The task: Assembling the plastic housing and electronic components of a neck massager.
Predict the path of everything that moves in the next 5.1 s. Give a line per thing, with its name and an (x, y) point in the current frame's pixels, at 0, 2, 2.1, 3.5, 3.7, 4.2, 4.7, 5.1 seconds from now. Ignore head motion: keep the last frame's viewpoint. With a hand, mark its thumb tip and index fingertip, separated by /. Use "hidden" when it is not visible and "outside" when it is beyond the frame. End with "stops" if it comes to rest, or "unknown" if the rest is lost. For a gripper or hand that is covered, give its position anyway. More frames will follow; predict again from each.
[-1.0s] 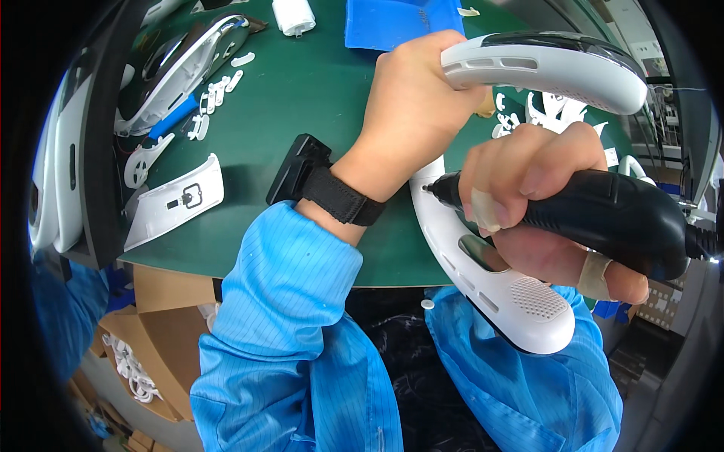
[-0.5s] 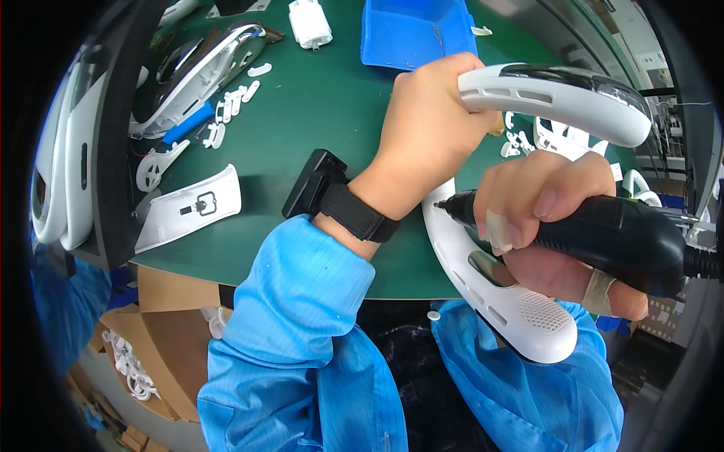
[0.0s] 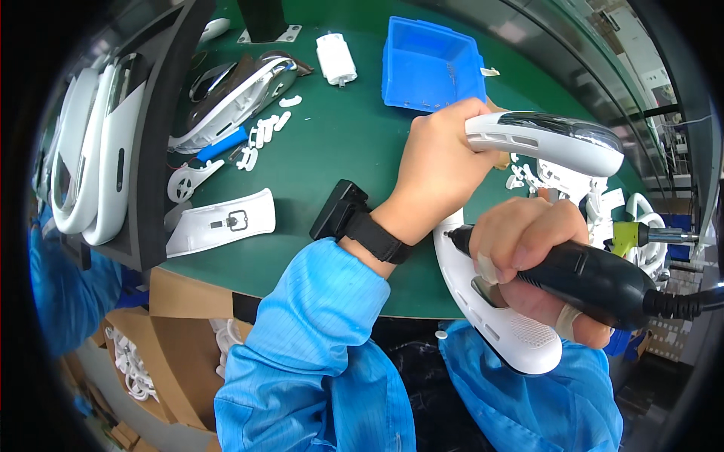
white U-shaped neck massager: (458, 220) (441, 189) (443, 195) (465, 265) (400, 304) (387, 276) stops
black electric screwdriver: (571, 275) (649, 183) (641, 183) (654, 199) (653, 199) (639, 176) (637, 173) (636, 169)
left hand: (500, 148)/(498, 126) (453, 113)/(441, 88) (460, 116)/(449, 89) (508, 197)/(511, 177) (471, 243)/(476, 216) (450, 135)/(446, 115) (384, 62)/(388, 59) (390, 55)/(385, 60)
right hand: (603, 357)/(534, 258) (679, 206)/(640, 142) (679, 202)/(644, 142) (678, 204)/(652, 156) (675, 199)/(649, 153) (661, 179)/(625, 129) unknown

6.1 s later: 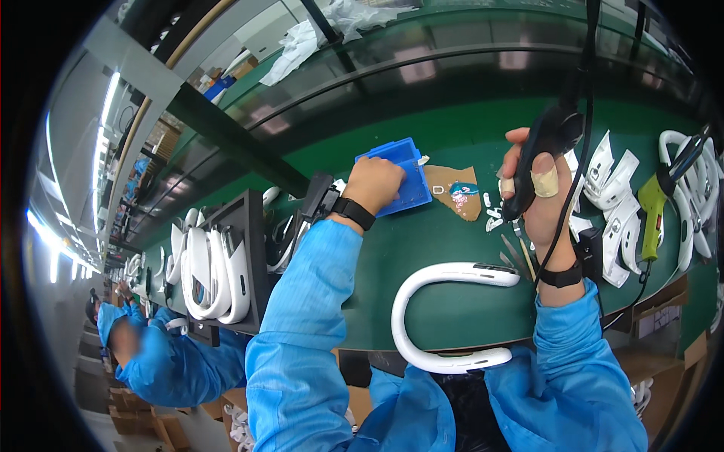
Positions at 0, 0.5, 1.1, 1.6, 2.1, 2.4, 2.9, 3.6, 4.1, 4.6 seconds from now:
black electric screwdriver: (543, 156) (538, 172) (546, 164) (525, 171) (504, 201) (505, 231) (469, 225) (475, 226) (546, 184) (582, 148)
left hand: (392, 190)/(391, 190) (408, 180)/(411, 177) (417, 182)/(418, 184) (467, 240)/(466, 239) (475, 250)/(470, 243) (478, 261)/(474, 254) (472, 250)/(470, 245) (479, 246)/(474, 240) (478, 272)/(472, 230) (452, 285)/(465, 262)
right hand: (536, 150)/(513, 137) (559, 145)/(526, 131) (567, 136)/(534, 122) (567, 136)/(518, 112) (613, 155)/(496, 124) (613, 186)/(503, 147) (626, 213)/(486, 144) (595, 191)/(472, 146) (621, 154)/(538, 112) (631, 127)/(594, 108)

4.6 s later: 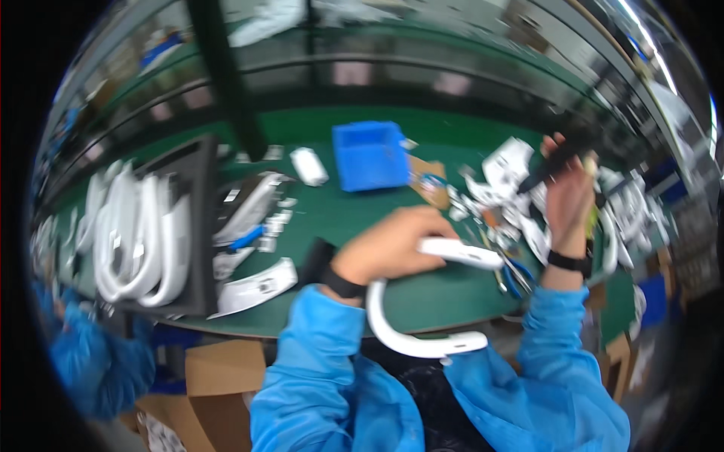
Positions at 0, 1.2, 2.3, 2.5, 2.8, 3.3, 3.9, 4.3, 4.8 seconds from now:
white U-shaped neck massager: (377, 296) (436, 221) (468, 288) (455, 254) (433, 237) (491, 285) (457, 223) (447, 225) (501, 280)
left hand: (438, 261)/(452, 239) (430, 257)/(428, 217) (460, 309)/(459, 287) (439, 287)/(437, 267) (419, 275)/(416, 258) (481, 326)/(469, 301) (448, 270)/(427, 252) (442, 274)/(423, 260) (486, 333)/(480, 303)
right hand: (595, 155)/(567, 137) (473, 347)/(446, 305) (458, 328)/(454, 297) (454, 322)/(455, 290) (444, 308)/(447, 277) (466, 328)/(457, 303) (449, 282)/(440, 253) (454, 285)/(447, 257) (491, 330)/(480, 303)

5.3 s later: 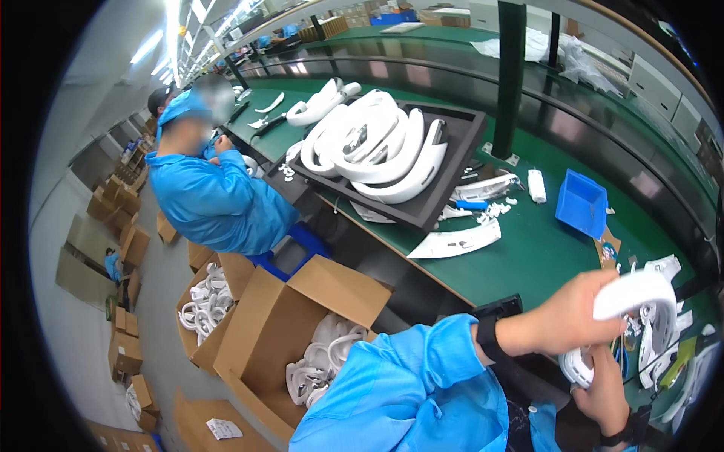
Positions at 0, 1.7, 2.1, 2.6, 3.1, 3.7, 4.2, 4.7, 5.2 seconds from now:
white U-shaped neck massager: (628, 296) (622, 267) (538, 281) (605, 339) (615, 271) (610, 287) (600, 275) (600, 281) (606, 285)
white curved cover with button slot: hidden (635, 303) (513, 410) hidden hidden (607, 316) (618, 309) (617, 311) (623, 312)
left hand: (622, 330)/(623, 310) (602, 343)/(616, 298) (603, 309)/(616, 257) (595, 331)/(601, 311) (606, 294)/(604, 284) (600, 244)/(620, 275) (624, 346)/(630, 272) (617, 354)/(627, 277) (621, 346)/(629, 269)
right hand: (579, 387)/(589, 353) (619, 352)/(643, 321) (622, 330)/(594, 322) (572, 357)/(582, 329) (566, 361)/(583, 335) (568, 383)/(614, 337) (591, 361)/(627, 331) (597, 365)/(629, 330) (602, 357)/(636, 322)

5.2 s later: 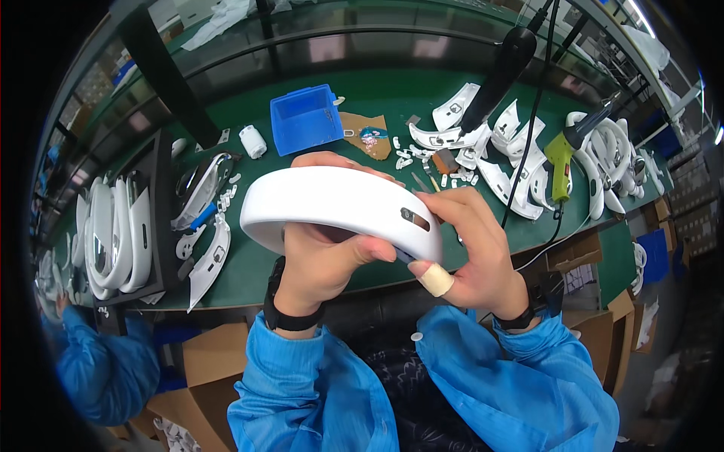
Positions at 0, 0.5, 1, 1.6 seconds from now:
white U-shaped neck massager: (322, 201) (315, 193) (316, 184) (314, 216)
white curved cover with button slot: (382, 206) (379, 193) (383, 172) (387, 175)
left hand: (391, 264)/(349, 155) (400, 239)/(348, 149) (405, 242)/(360, 137) (380, 247)/(347, 180)
right hand: (416, 262)/(424, 196) (419, 254)/(421, 186) (438, 243)/(434, 167) (450, 245)/(452, 149)

